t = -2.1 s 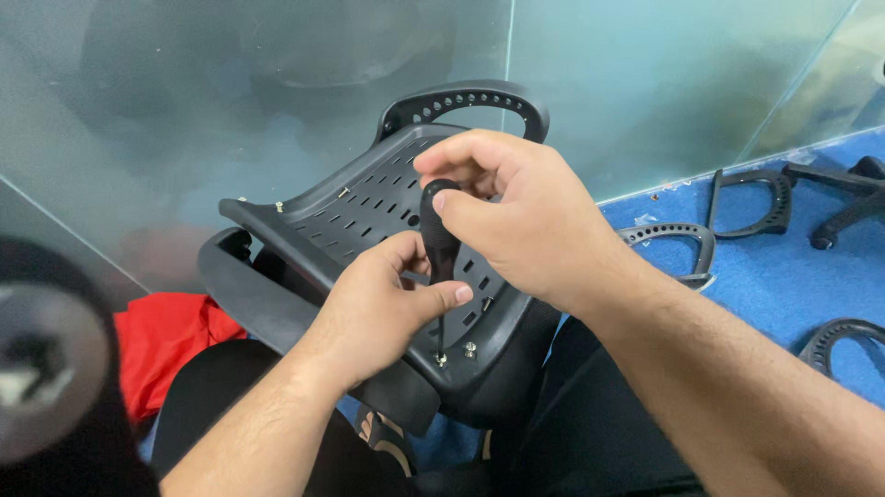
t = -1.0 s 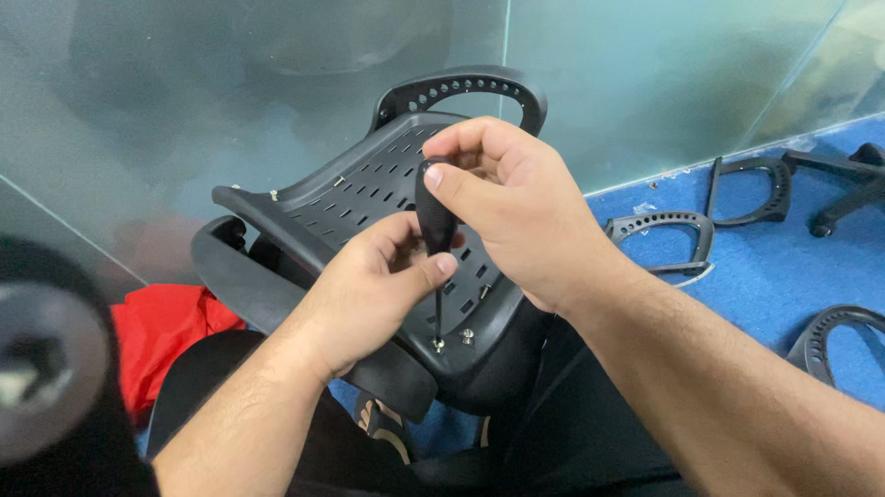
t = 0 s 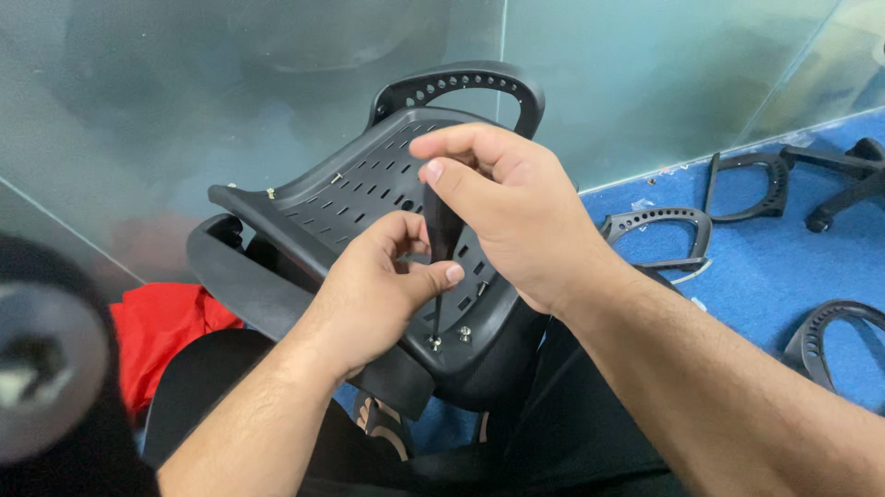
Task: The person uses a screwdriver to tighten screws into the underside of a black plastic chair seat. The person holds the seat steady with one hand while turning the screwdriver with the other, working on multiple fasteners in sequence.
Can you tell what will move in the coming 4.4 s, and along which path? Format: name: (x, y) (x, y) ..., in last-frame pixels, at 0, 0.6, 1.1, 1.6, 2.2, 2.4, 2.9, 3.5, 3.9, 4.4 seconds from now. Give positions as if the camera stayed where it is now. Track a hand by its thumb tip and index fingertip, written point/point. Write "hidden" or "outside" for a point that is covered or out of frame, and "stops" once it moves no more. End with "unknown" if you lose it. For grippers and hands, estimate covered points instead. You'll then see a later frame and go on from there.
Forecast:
left hand: (457, 273)/(445, 255) (460, 278)/(453, 261) (456, 281)/(458, 272) (451, 260)/(463, 256) (439, 264)/(458, 263) (449, 278)/(440, 273) (457, 264)/(470, 259) (463, 261)/(468, 258) (452, 263)/(451, 257) (448, 266)/(443, 267)
right hand: (439, 170)/(418, 155) (438, 170)/(427, 154) (455, 163)/(432, 165) (448, 172)/(414, 158) (439, 165)/(408, 152) (428, 159)/(404, 163) (478, 170)/(437, 159) (462, 177)/(428, 158) (435, 166)/(412, 150) (419, 178)/(417, 147)

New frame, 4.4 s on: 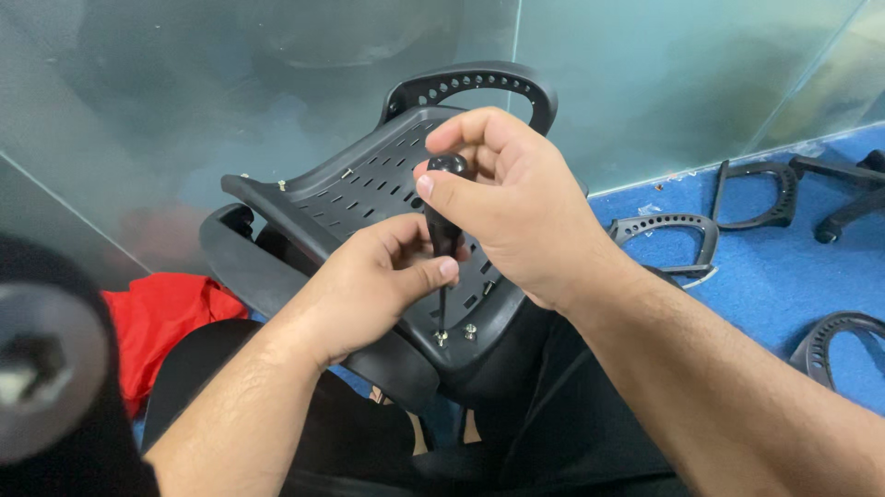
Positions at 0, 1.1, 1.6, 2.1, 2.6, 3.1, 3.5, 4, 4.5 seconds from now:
black-handled screwdriver: (444, 235) (447, 237) (449, 237) (447, 234) (454, 224) (455, 228) (457, 231) (452, 235) (464, 238)
left hand: (453, 265)/(449, 266) (439, 247)/(461, 239) (452, 260)/(461, 242) (469, 269)/(446, 259) (458, 260)/(452, 247) (452, 262)/(464, 245) (437, 270)/(405, 285) (442, 293)/(424, 297) (460, 269)/(469, 278)
right hand: (426, 176)/(424, 145) (460, 168)/(426, 153) (440, 164)/(424, 154) (460, 152)/(429, 149) (457, 164)/(433, 133) (465, 191)/(443, 140) (442, 214)/(437, 170) (425, 217)/(432, 182) (467, 215)/(453, 168)

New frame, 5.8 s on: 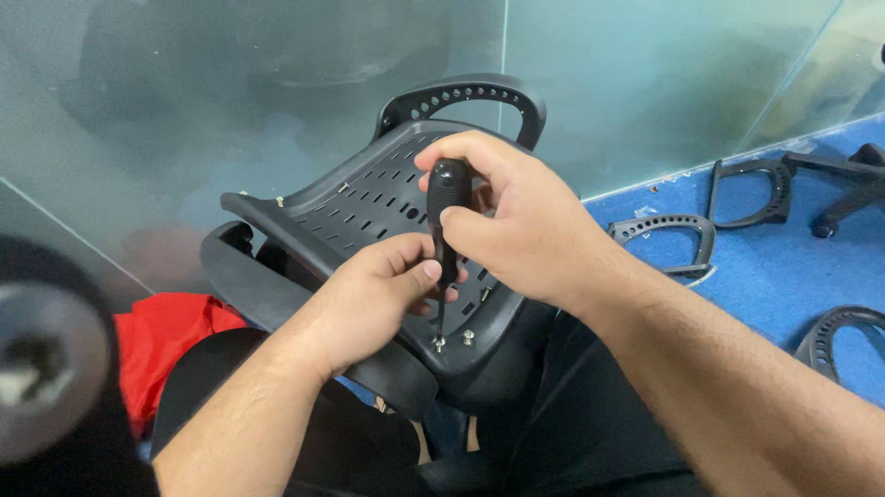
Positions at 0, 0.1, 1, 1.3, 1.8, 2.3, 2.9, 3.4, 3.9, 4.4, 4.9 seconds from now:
left hand: (443, 265)/(463, 273) (456, 279)/(460, 253) (451, 270)/(458, 260) (446, 264)/(465, 270) (457, 274)/(454, 268) (457, 266)/(450, 263) (453, 254)/(455, 251) (455, 256)/(453, 251) (455, 247)/(452, 245) stops
right hand: (447, 219)/(424, 170) (445, 219)/(448, 180) (449, 210)/(411, 166) (440, 209)/(432, 186) (443, 214)/(469, 187) (432, 196)/(455, 179) (448, 194)/(434, 139) (442, 197)/(454, 158) (431, 199)/(434, 163) (437, 198)/(442, 167) (438, 193)/(429, 149)

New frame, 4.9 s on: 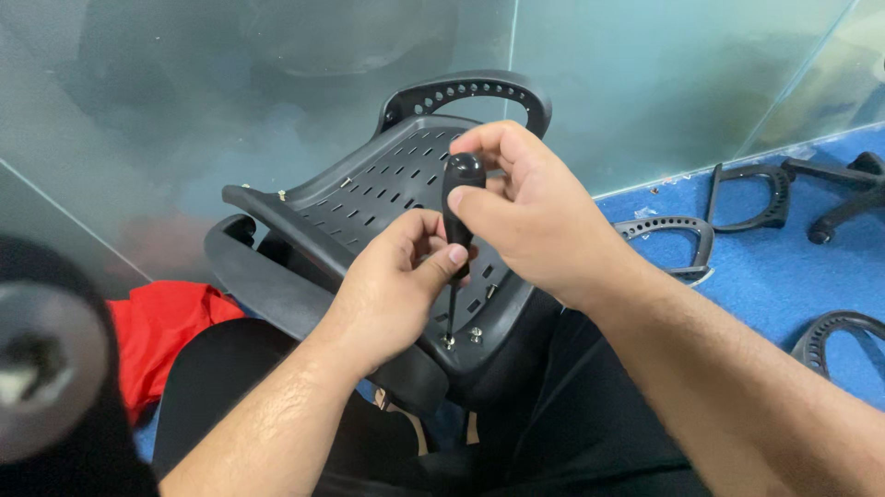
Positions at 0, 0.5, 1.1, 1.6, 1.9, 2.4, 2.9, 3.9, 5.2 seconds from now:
black-handled screwdriver: (459, 235) (454, 233) (458, 236) (460, 237) (461, 247) (469, 247) (453, 256) (471, 254) (454, 254)
left hand: (465, 243)/(468, 243) (458, 242)/(470, 242) (456, 249)/(474, 250) (454, 240)/(478, 251) (466, 260)/(469, 256) (468, 259)/(476, 244) (477, 282)/(478, 265) (477, 274)/(484, 278) (467, 267)/(463, 235)
right hand: (454, 193)/(446, 149) (460, 190)/(443, 137) (471, 206)/(436, 148) (466, 198)/(435, 156) (447, 215)/(466, 190) (446, 197)/(454, 186) (431, 229)/(451, 197) (476, 238)/(434, 189) (453, 234)/(453, 207)

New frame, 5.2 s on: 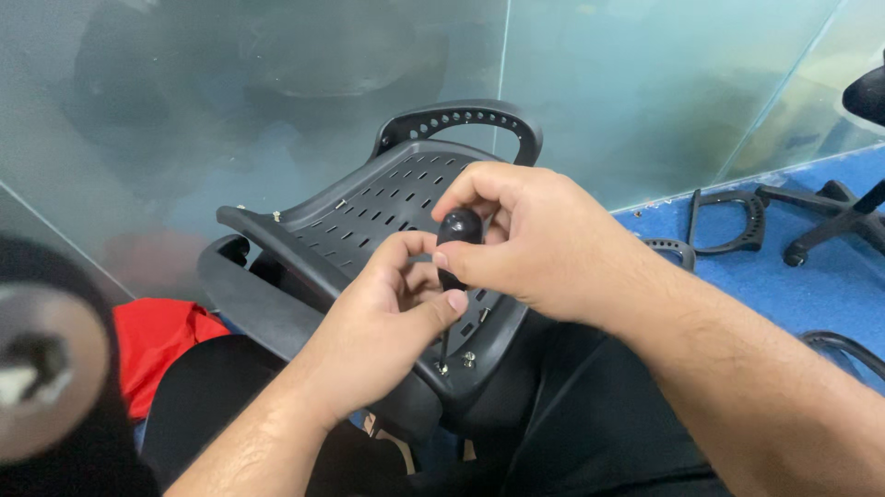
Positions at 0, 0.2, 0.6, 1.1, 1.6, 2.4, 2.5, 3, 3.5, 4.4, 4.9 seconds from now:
left hand: (467, 289)/(462, 257) (464, 290)/(458, 276) (458, 288)/(451, 248) (458, 291)/(448, 242) (458, 281)/(449, 239) (461, 277)/(462, 252) (457, 271)/(463, 250) (452, 268)/(456, 258) (456, 282)/(458, 276) (456, 302)/(448, 292) (457, 298)/(450, 281)
right hand: (454, 257)/(452, 229) (440, 259)/(473, 229) (450, 257)/(451, 230) (455, 252)/(450, 224) (458, 254)/(454, 219) (453, 250)/(433, 190) (462, 256)/(421, 203) (456, 249)/(423, 204) (456, 254)/(418, 195) (430, 272)/(455, 242) (420, 249)/(451, 222)

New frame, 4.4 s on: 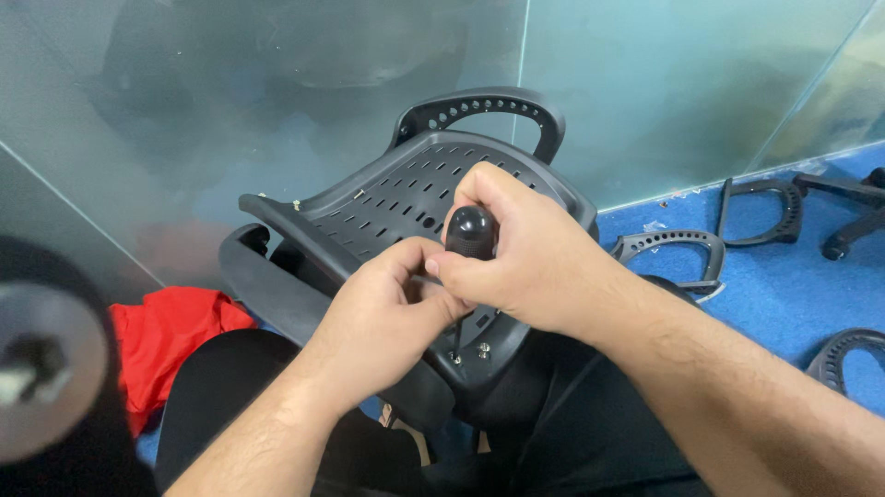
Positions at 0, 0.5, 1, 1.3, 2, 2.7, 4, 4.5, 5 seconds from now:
black-handled screwdriver: (465, 271) (463, 266) (461, 257) (446, 254) (441, 262) (452, 263) (465, 267) (492, 263) (474, 261)
left hand: (466, 296)/(459, 285) (467, 291)/(460, 274) (473, 286)/(463, 263) (449, 267)/(456, 261) (444, 274)/(464, 269) (449, 279)/(468, 284) (425, 340)/(396, 324) (424, 407)/(414, 343) (436, 354)/(413, 323)
right hand: (440, 264)/(465, 235) (431, 241)/(462, 214) (434, 235)/(456, 205) (449, 229)/(421, 191) (435, 248)/(420, 209) (443, 261)/(435, 219) (451, 264)/(460, 241) (476, 257)/(489, 234) (444, 253)/(471, 214)

